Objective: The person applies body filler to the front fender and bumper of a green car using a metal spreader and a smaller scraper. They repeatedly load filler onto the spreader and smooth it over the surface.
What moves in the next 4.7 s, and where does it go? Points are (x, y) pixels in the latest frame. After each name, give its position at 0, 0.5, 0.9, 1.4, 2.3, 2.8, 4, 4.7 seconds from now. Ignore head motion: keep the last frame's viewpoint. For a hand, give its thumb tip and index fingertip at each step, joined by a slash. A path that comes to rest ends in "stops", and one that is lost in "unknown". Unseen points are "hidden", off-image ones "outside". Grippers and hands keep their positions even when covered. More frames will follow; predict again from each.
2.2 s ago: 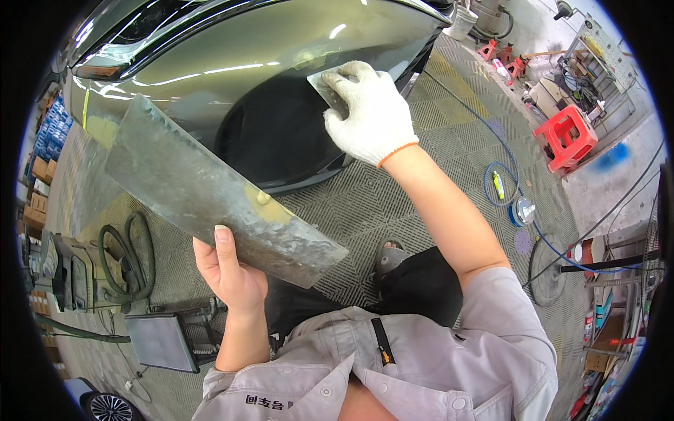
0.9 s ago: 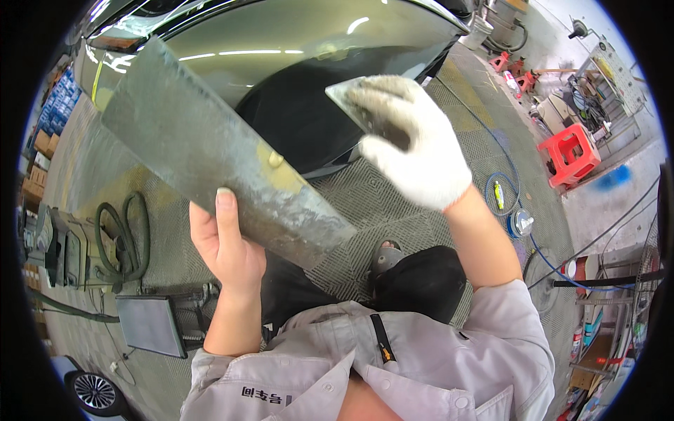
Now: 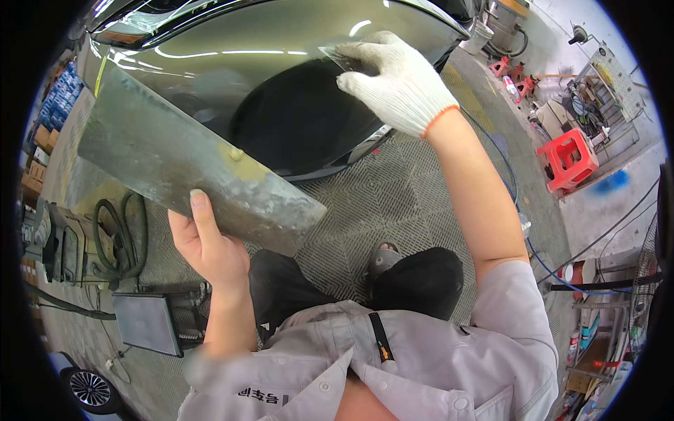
large metal spreader plate: (193, 168) (196, 172) (201, 173) (202, 173) (209, 172) (209, 172) hidden (206, 178)
small metal scraper: (348, 60) (345, 49) (346, 50) (359, 43) (353, 71) (344, 62) (341, 83) (345, 63)
left hand: (192, 198)/(193, 173) (202, 208)/(202, 183) (206, 208)/(207, 183) (207, 210)/(207, 185) (213, 208)/(212, 183) (213, 208)/(213, 183) unknown
right hand: (348, 77)/(344, 53) (347, 65)/(340, 48) (348, 67)/(340, 49) (355, 57)/(343, 39) (356, 78)/(348, 56) (349, 75)/(337, 58) (331, 106)/(333, 70) (351, 75)/(342, 54)

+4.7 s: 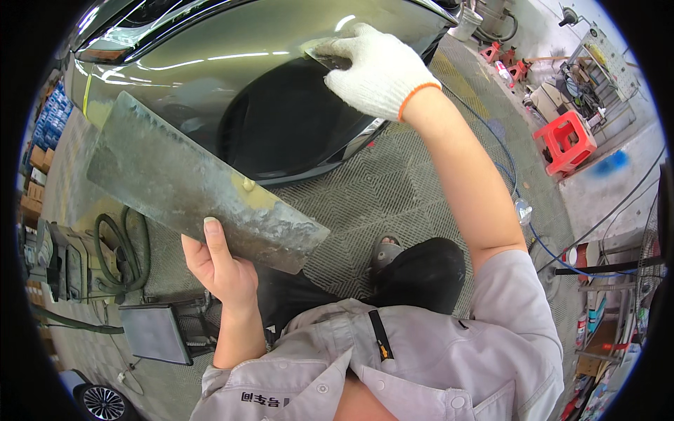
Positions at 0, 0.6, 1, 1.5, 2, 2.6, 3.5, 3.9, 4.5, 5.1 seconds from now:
large metal spreader plate: (198, 187) (224, 159) (202, 178) (209, 187) (209, 190) (206, 187) (196, 188) (199, 192) stops
small metal scraper: (330, 59) (340, 196) (360, 56) (356, 33) (367, 37) (348, 74) (348, 79) (336, 74) (332, 71) (332, 69)
left hand: (205, 225)/(203, 199) (216, 191)/(221, 162) (195, 207)/(195, 179) (209, 218)/(208, 191) (209, 222)/(210, 195) (207, 219)/(207, 192) (193, 214)/(195, 192) (197, 222)/(200, 202) stops
right hand: (337, 71)/(326, 51) (360, 249)/(317, 188) (358, 74)/(349, 47) (355, 46)/(346, 32) (361, 52)/(359, 41) (348, 104)/(341, 64) (346, 104)/(341, 68) (333, 92)/(329, 59) (327, 93)/(327, 61) (325, 95)/(325, 60)

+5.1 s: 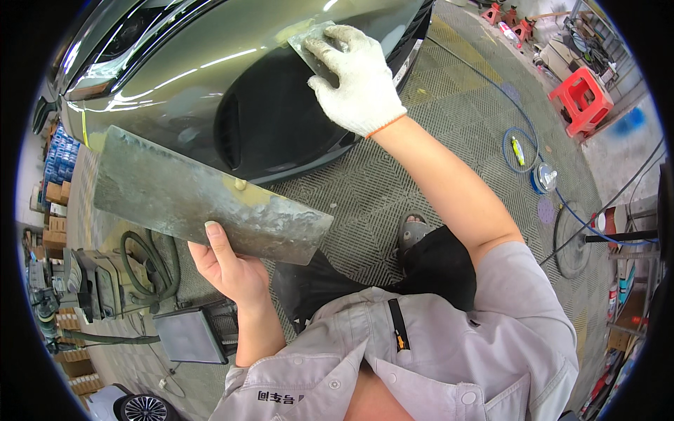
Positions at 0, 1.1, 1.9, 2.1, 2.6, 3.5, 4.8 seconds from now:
large metal spreader plate: (205, 200) (206, 200) (205, 201) (209, 198) (211, 197) (210, 196) (224, 187)
small metal scraper: (318, 53) (312, 58) (335, 36) (298, 55) (290, 73) (295, 73) (335, 154)
left hand: (207, 231)/(206, 207) (207, 231)/(205, 207) (207, 231)/(205, 207) (210, 227)/(208, 204) (210, 226)/(209, 204) (210, 226)/(209, 203) (222, 214)/(221, 189)
right hand: (317, 80)/(308, 45) (299, 78)/(310, 43) (312, 56)/(329, 29) (292, 73)/(303, 45) (286, 90)/(289, 59) (290, 94)/(296, 58) (350, 197)/(310, 145)

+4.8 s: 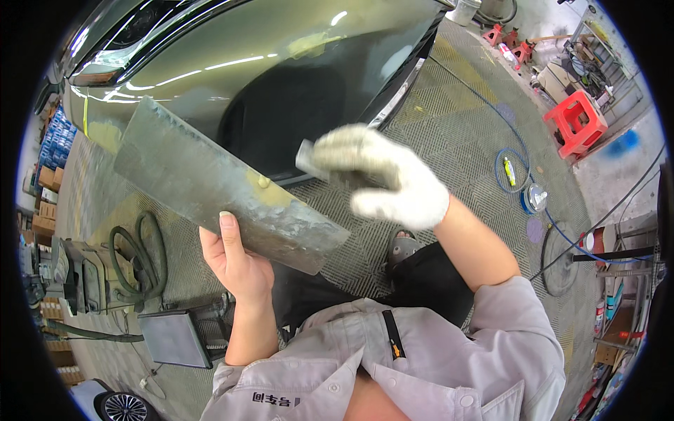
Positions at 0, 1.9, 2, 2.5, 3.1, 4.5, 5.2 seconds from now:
large metal spreader plate: (223, 192) (297, 148) (299, 158) (252, 150) (212, 155) (209, 182) (208, 186)
small metal scraper: (339, 168) (392, 164) (379, 182) (375, 163) (346, 177) (331, 38) (332, 69)
left hand: (220, 219)/(220, 194) (300, 180)/(306, 165) (288, 177)/(296, 162) (251, 180)/(257, 163) (229, 187)/(231, 172) (218, 213)/(217, 192) (219, 217)/(219, 194)
right hand: (351, 211)/(314, 158) (404, 168)/(393, 152) (385, 214)/(368, 167) (376, 198)/(364, 160) (356, 193)/(334, 164) (331, 55)/(332, 35) (323, 94)/(323, 60)

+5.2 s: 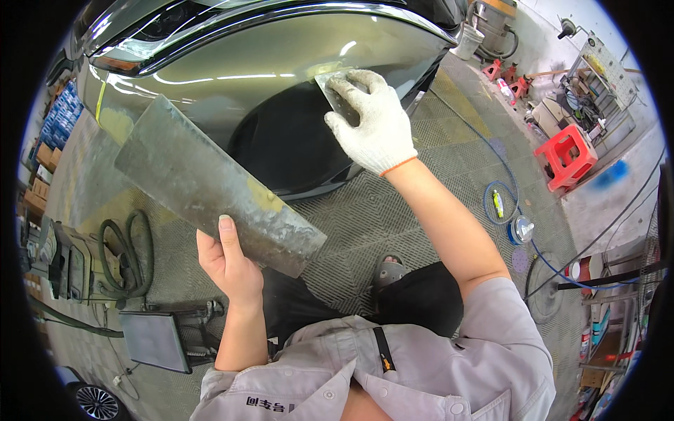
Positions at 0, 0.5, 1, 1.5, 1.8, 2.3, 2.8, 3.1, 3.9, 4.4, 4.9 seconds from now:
large metal spreader plate: (214, 189) (214, 190) (214, 190) (216, 190) (214, 191) (223, 189) (211, 198) (223, 197) (249, 158) (354, 151) (354, 125)
small metal scraper: (341, 95) (337, 97) (341, 94) (350, 64) (332, 78) (338, 168) (356, 117) (340, 83) (373, 231) (437, 188) (442, 172)
right hand: (331, 118)/(334, 85) (329, 121)/(329, 86) (333, 120)/(335, 85) (346, 78)/(341, 57) (336, 89)/(324, 70) (340, 209)/(318, 161) (348, 147)/(347, 113) (323, 96)/(345, 88) (389, 225)/(384, 225) (446, 200)/(439, 174) (430, 200)/(435, 168)

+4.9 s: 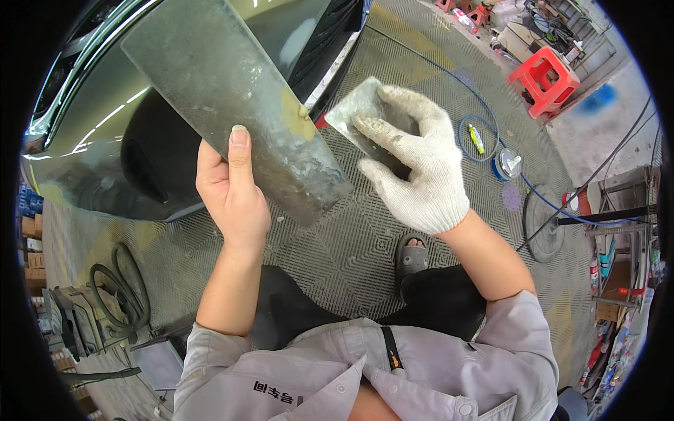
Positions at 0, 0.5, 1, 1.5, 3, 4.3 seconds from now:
large metal spreader plate: (234, 105) (161, 185) (165, 208) (172, 201) (181, 193) (181, 192)
small metal scraper: (371, 126) (318, 95) (298, 62) (299, 56) (294, 54) (301, 42)
left hand: (233, 136)/(243, 115) (154, 214)/(154, 200) (159, 240)/(150, 218) (164, 228)/(156, 207) (172, 221)/(167, 200) (175, 222)/(168, 199)
right hand: (365, 165)/(357, 123) (334, 117)/(305, 84) (315, 83)/(283, 64) (318, 73)/(285, 58) (313, 70)/(276, 59) (320, 57)/(284, 40)

